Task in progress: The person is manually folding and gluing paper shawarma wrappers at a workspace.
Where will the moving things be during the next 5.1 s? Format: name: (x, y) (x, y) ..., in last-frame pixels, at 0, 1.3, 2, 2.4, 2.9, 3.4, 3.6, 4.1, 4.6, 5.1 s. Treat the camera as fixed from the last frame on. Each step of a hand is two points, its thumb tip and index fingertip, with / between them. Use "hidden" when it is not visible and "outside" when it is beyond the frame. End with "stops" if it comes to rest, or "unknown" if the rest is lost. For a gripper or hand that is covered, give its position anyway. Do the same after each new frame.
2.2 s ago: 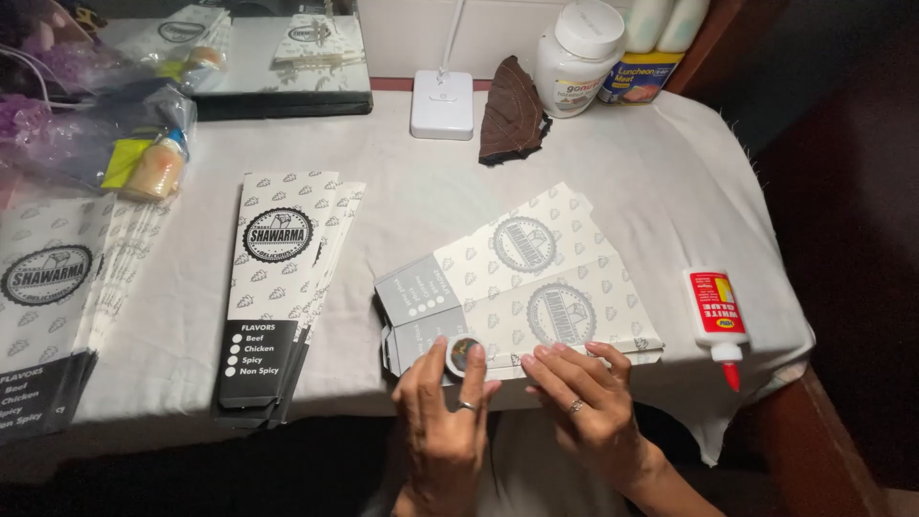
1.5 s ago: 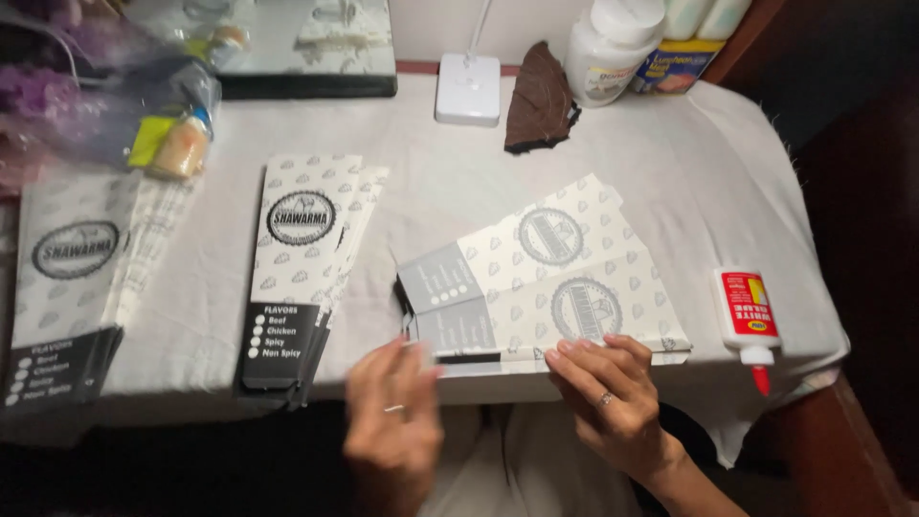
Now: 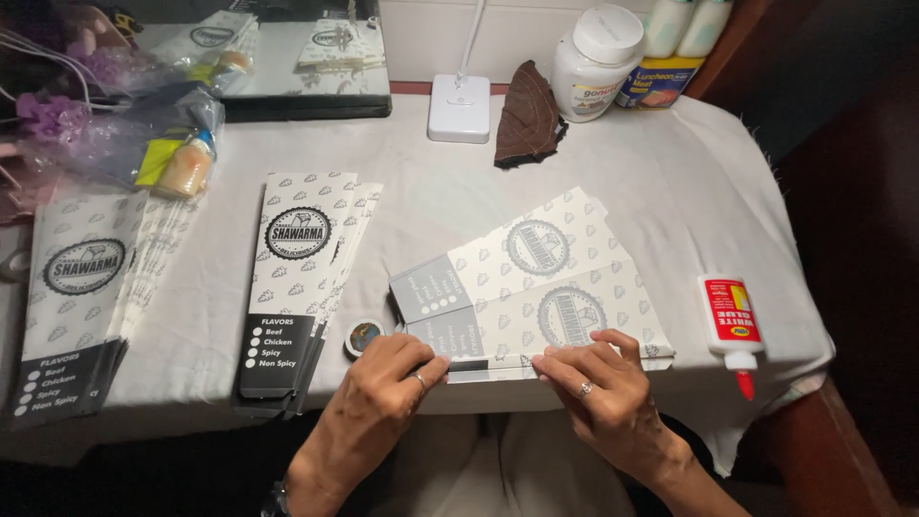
printed paper shawarma wrapper: (528, 290) (587, 213) (511, 292) (520, 287) (527, 306) (531, 304) (534, 303) stops
left hand: (441, 365)/(444, 365) (499, 388)/(481, 369) (519, 380)/(481, 333) (532, 387)/(479, 331) (523, 381)/(482, 339) (453, 329)/(457, 319) (447, 329)/(456, 320) (446, 330)/(457, 324) (445, 327)/(465, 323) (466, 326)/(471, 331)
right hand: (548, 367)/(539, 362) (644, 267)/(640, 266) (532, 300)/(526, 304) (505, 221)/(505, 223) (515, 350)/(518, 339) (521, 338)/(521, 338) (528, 342)/(528, 338) (630, 353)/(623, 342) (629, 352)/(638, 349) (625, 346)/(630, 345)

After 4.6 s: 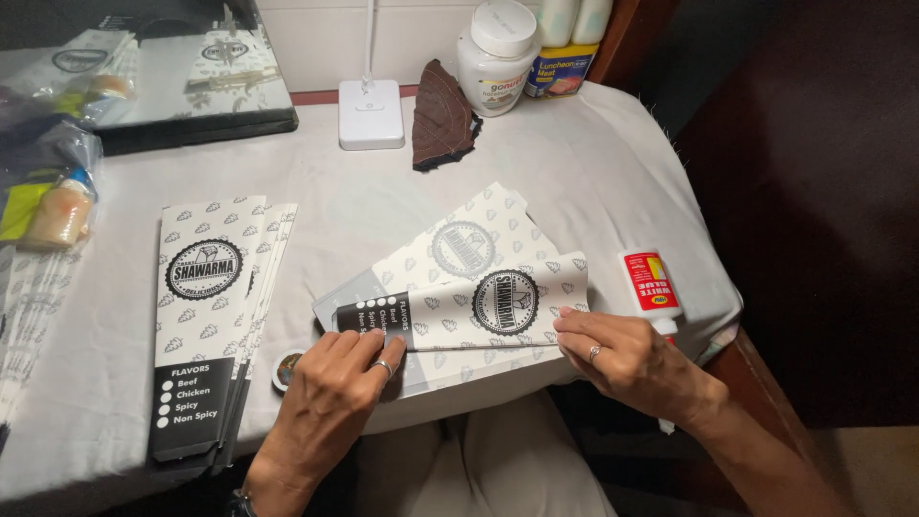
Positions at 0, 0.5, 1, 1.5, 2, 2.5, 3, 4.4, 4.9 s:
printed paper shawarma wrapper: (467, 310) (467, 311) (464, 312) (462, 316) (456, 312) (491, 291) (487, 292) (463, 312) (460, 311)
left hand: (377, 349)/(397, 341) (396, 345)/(403, 350) (396, 344)/(417, 341) (437, 360)/(450, 335) (470, 396)/(490, 327) (492, 375)/(499, 358) (483, 394)/(507, 355) (448, 394)/(483, 337) (444, 397)/(482, 336)
right hand: (559, 345)/(568, 341) (554, 340)/(560, 338) (555, 347)/(556, 336) (594, 349)/(532, 344) (478, 324)/(454, 316) (346, 339)/(324, 324) (337, 320)/(314, 314) (507, 289)/(488, 278) (480, 296)/(459, 280)

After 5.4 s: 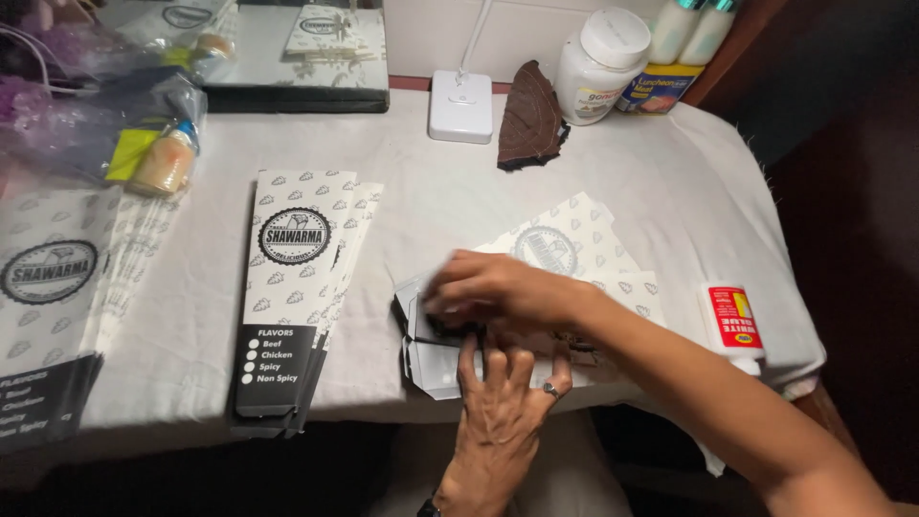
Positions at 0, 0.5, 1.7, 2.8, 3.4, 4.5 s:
small round white jar with dark lid: (448, 316) (666, 292) (629, 286) (697, 280) stops
printed paper shawarma wrapper: (553, 323) (549, 321) (549, 328) (295, 278) (303, 284) (306, 309)
printed paper shawarma wrapper: (543, 244) (543, 244) (543, 244) (543, 244) (535, 313) (536, 311)
left hand: (516, 408)/(565, 352) (495, 404)/(564, 354) (576, 407)/(560, 354) (237, 314)/(257, 289) (332, 316)/(260, 309) (496, 401)/(484, 383)
right hand: (447, 319)/(427, 314) (654, 309)/(649, 285) (613, 306)/(602, 281) (674, 338)/(674, 317) (610, 391)/(612, 390) (622, 388)/(617, 380)

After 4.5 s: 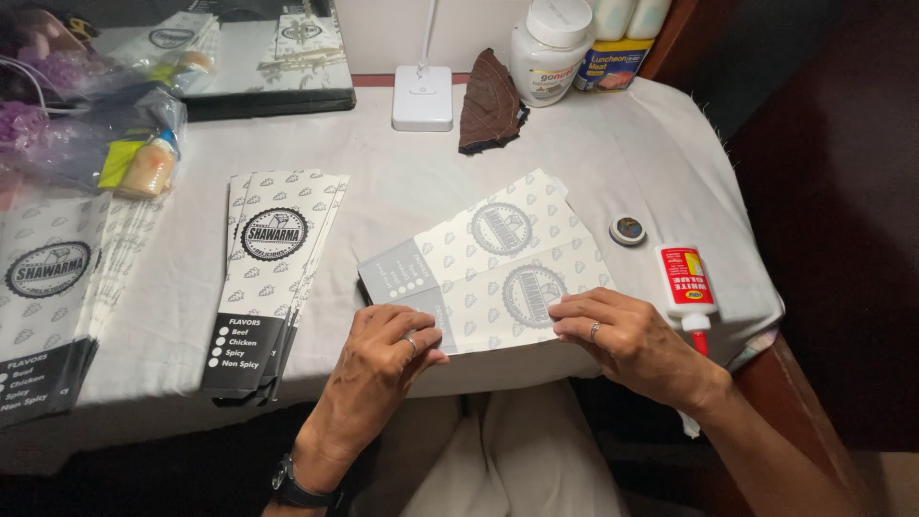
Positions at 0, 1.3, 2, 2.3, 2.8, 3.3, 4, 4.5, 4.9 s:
left hand: (449, 353)/(438, 338) (446, 349)/(438, 336) (448, 362)/(435, 337) (446, 361)/(436, 335) (447, 350)/(438, 334) (440, 341)/(434, 340) (416, 357)/(409, 348) (400, 343)/(395, 343) (403, 341)/(394, 347)
right hand: (562, 334)/(559, 328) (534, 336)/(540, 331) (535, 331)/(542, 324) (536, 331)/(543, 324) (525, 341)/(539, 330) (527, 324)/(542, 323) (472, 332)/(465, 345) (468, 332)/(465, 340) (458, 336)/(465, 335)

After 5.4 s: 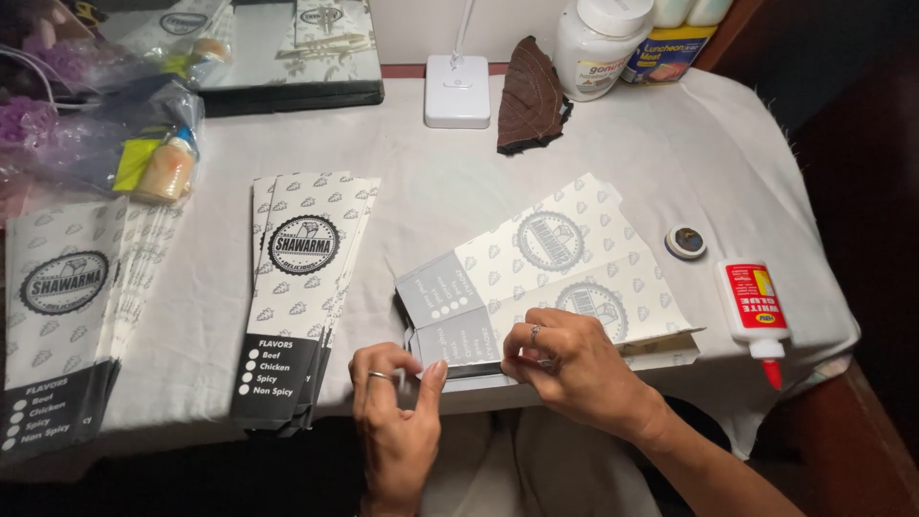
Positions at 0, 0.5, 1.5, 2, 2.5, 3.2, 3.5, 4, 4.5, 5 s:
small round white jar with dark lid: (685, 241) (685, 241) (685, 241) (685, 241) (685, 241) (580, 366) (685, 345) (702, 347) (603, 365) (539, 369)
left hand: (439, 362)/(419, 373) (472, 391)/(492, 371) (476, 393)/(547, 359) (473, 386)/(555, 357) (457, 383)/(550, 357) (488, 383)/(553, 354) (475, 389)/(551, 351) (474, 391)/(551, 354) (485, 389)/(506, 366) (511, 392)/(484, 361)
right hand: (506, 359)/(517, 365) (557, 355)/(568, 363) (588, 356)/(605, 360) (610, 355)/(624, 355) (653, 340)/(661, 342) (606, 378)/(576, 372) (682, 366)/(682, 343) (699, 364)/(698, 339) (603, 383)/(594, 357) (532, 397)/(536, 336)

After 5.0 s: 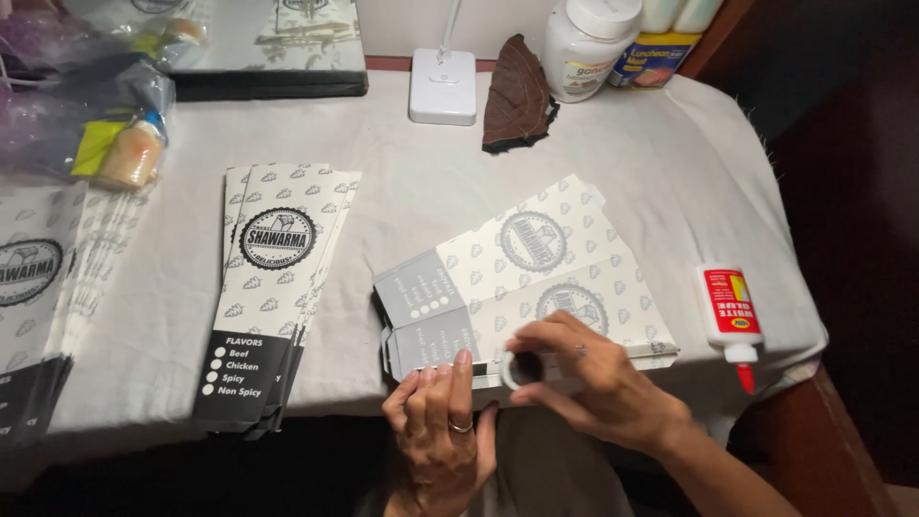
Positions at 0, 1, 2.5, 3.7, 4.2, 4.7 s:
small round white jar with dark lid: (521, 369) (410, 358) (340, 346) stops
left hand: (492, 392)/(465, 361) (431, 372)/(418, 350) (428, 372)/(438, 371) (502, 404)/(487, 380) (498, 399)/(484, 373) (520, 382)/(486, 339)
right hand: (513, 397)/(519, 335) (550, 373)/(549, 364) (550, 375)/(549, 365) (548, 360)/(555, 361) (534, 340)/(536, 358) (495, 220)/(492, 214)

